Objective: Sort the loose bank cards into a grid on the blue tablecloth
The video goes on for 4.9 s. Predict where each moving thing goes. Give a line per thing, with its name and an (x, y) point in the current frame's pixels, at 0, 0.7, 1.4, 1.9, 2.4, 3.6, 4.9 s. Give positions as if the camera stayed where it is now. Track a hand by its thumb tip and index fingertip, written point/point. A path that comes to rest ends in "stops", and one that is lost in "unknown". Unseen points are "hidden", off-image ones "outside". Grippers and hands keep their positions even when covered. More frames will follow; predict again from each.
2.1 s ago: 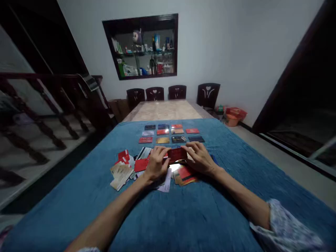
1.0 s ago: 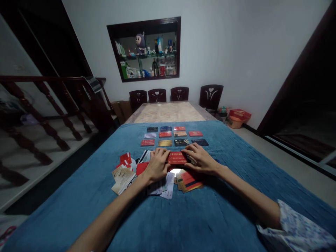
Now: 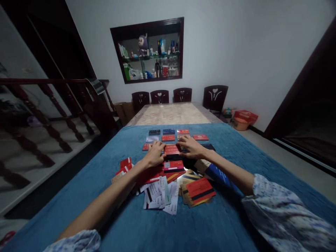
red card with pale lettering: (172, 150) (170, 139) stops
left hand: (164, 155)/(167, 148) (163, 144)/(166, 140) (162, 141)/(165, 138) (161, 142)/(163, 140) (162, 142)/(164, 141) (154, 143)/(156, 143) (122, 192)/(120, 183)
right hand: (179, 155)/(176, 148) (178, 142)/(176, 140) (174, 140)/(173, 136) (175, 140)/(173, 138) (175, 140)/(173, 138) (172, 137)/(170, 137) (134, 179)/(132, 177)

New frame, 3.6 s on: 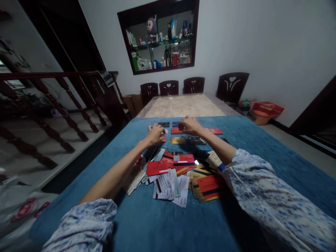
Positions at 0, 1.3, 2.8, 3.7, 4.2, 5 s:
black card with gold lettering: hidden hidden (139, 168) (138, 163) (139, 160) (139, 157)
left hand: (162, 135)/(165, 135) (132, 181)/(130, 172) (136, 179)/(141, 167) (133, 164)/(136, 165) (130, 162)/(136, 161) (132, 158)/(136, 156)
right hand: (181, 129)/(180, 130) (143, 169)/(141, 167) (142, 170)/(142, 166) (145, 161)/(143, 161) (147, 156)/(143, 154) (149, 154)/(144, 151)

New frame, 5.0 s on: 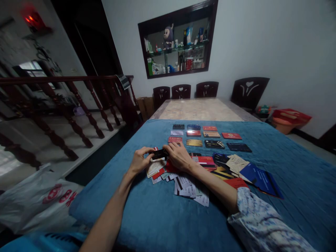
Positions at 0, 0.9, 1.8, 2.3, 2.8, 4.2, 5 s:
black card with gold lettering: (159, 154) (159, 152) (163, 152) (169, 153) (184, 152) (221, 139) (219, 140)
left hand: (153, 154)/(156, 153) (154, 155)/(155, 149) (155, 157)/(158, 147) (161, 159)/(164, 149) (173, 158)/(176, 149) (207, 144)/(207, 139) (208, 146)/(208, 142)
right hand: (168, 152)/(163, 149) (169, 152)/(164, 145) (170, 155)/(167, 146) (177, 157)/(173, 147) (191, 158)/(185, 146) (223, 146)/(217, 138) (224, 146)/(219, 141)

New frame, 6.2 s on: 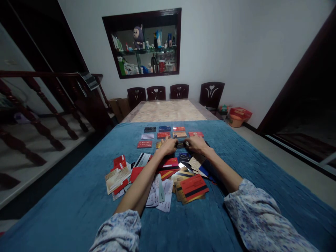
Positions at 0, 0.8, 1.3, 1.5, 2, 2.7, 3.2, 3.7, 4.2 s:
left hand: (174, 148)/(178, 145) (171, 143)/(175, 142) (163, 151)/(168, 154) (162, 157)/(166, 159) (163, 164)/(166, 162) (162, 171)/(166, 167) (162, 172)/(165, 169) (162, 170)/(167, 166) (160, 170)/(166, 168)
right hand: (189, 146)/(185, 144) (190, 140)/(186, 141) (181, 142)/(179, 144) (176, 149)/(175, 150) (175, 164)/(173, 158) (174, 170)/(174, 165) (175, 172)/(173, 168) (175, 170)/(173, 166) (174, 170)/(172, 166)

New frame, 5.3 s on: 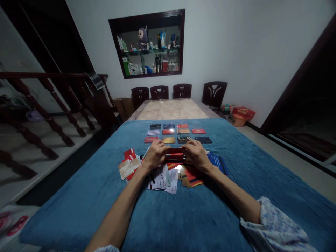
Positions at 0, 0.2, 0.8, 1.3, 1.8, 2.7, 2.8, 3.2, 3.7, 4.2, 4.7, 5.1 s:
red card with gold emblem and pink-striped back: (175, 151) (175, 152) (175, 153) (175, 152) (176, 151) (177, 149) (178, 147) (180, 141) (183, 131) (185, 125) stops
left hand: (167, 151)/(171, 150) (166, 151)/(172, 149) (164, 153)/(172, 148) (165, 152)/(171, 147) (168, 157)/(172, 146) (170, 154)/(173, 145) (171, 153)/(174, 144) (172, 147)/(175, 141) (175, 137)/(177, 133) (179, 130)/(179, 127) (179, 127)/(179, 125) (179, 127)/(180, 126)
right hand: (183, 149)/(180, 150) (183, 149)/(179, 149) (182, 151)/(177, 148) (182, 154)/(176, 144) (182, 156)/(178, 143) (184, 154)/(181, 144) (184, 154)/(181, 144) (185, 147)/(183, 140) (188, 137)/(186, 132) (189, 130)/(188, 126) (188, 127)/(188, 125) (188, 127)/(188, 125)

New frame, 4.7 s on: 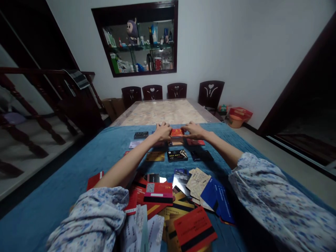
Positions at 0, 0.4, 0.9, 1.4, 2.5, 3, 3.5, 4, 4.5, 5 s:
left hand: (170, 137)/(171, 134) (171, 137)/(172, 135) (169, 138)/(171, 137) (168, 138)/(171, 138) (170, 136)/(173, 132) (171, 144)/(176, 143) (173, 155)/(178, 157) (186, 169)/(190, 171) (204, 197)/(209, 195) (217, 220)/(221, 209)
right hand: (182, 137)/(182, 133) (182, 136)/(183, 134) (181, 137)/(182, 135) (183, 137)/(181, 136) (187, 134)/(183, 134) (191, 143)/(189, 144) (196, 154)/(194, 156) (204, 166)/(203, 167) (221, 181)/(213, 179) (234, 190)/(211, 179)

